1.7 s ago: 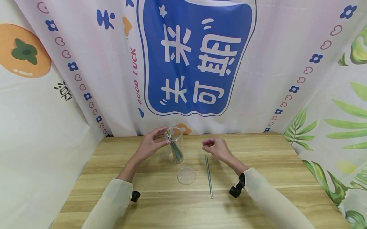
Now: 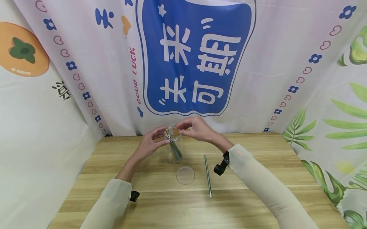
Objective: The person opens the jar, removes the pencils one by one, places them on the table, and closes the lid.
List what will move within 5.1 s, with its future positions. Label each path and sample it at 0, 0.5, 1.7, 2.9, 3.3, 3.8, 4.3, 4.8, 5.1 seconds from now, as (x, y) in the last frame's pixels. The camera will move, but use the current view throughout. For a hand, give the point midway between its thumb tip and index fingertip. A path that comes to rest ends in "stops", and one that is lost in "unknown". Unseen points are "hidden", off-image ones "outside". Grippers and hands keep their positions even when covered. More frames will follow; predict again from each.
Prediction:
green pencil: hidden hidden hidden hidden (175, 145) (175, 141) (175, 136) (178, 132) (179, 127)
right hand: (173, 131) (169, 132) (165, 136) (164, 136) (165, 134) (167, 128) (171, 121) (176, 113) (180, 109)

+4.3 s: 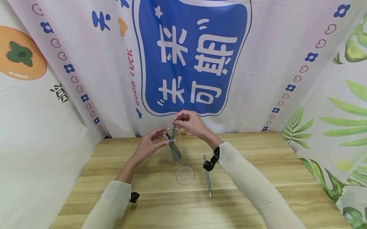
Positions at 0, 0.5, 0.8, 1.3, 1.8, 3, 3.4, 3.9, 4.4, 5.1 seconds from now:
green pencil: (174, 136) (176, 132) (178, 127) (184, 117) (197, 115) (213, 150) (215, 160) (215, 169) (214, 171) (213, 174)
right hand: (170, 121) (174, 114) (178, 109) (190, 101) (205, 98) (210, 129) (210, 141) (210, 149) (209, 150) (206, 154)

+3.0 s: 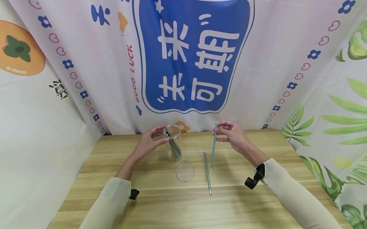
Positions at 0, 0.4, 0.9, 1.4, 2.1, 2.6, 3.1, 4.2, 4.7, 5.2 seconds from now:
green pencil: (214, 148) (215, 158) (215, 167) (214, 169) (213, 172) stops
right hand: (210, 127) (210, 138) (210, 147) (209, 148) (206, 152) (205, 153) (204, 154) (203, 155) (202, 152) (195, 141)

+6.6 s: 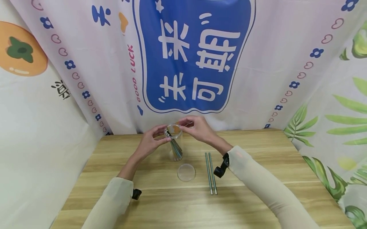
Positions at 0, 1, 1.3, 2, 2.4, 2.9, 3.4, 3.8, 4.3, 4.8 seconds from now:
black pencil: hidden hidden hidden hidden hidden (174, 143) (173, 137) (173, 132) (175, 128) (179, 122)
right hand: (174, 126) (165, 129) (164, 130) (163, 131) (163, 132) (163, 130) (166, 125) (168, 121) (172, 115) (179, 108)

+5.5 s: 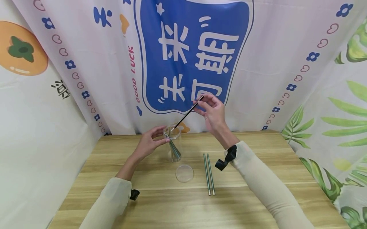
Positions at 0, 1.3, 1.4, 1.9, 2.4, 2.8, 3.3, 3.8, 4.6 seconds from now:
black pencil: (188, 113) (210, 137) (211, 140) (216, 155) (217, 165) (217, 169) (216, 170) (215, 172) (215, 173)
right hand: (194, 98) (210, 116) (209, 119) (211, 134) (211, 145) (212, 148) (211, 150) (208, 152) (206, 155)

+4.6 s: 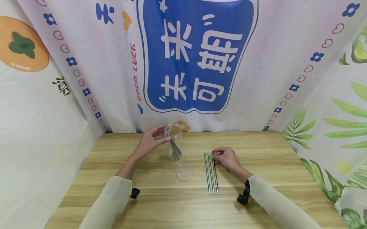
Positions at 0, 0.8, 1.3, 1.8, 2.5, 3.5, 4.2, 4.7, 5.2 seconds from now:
right hand: (207, 155) (206, 156) (205, 148) (195, 140) (182, 130) (167, 131) (166, 134) stops

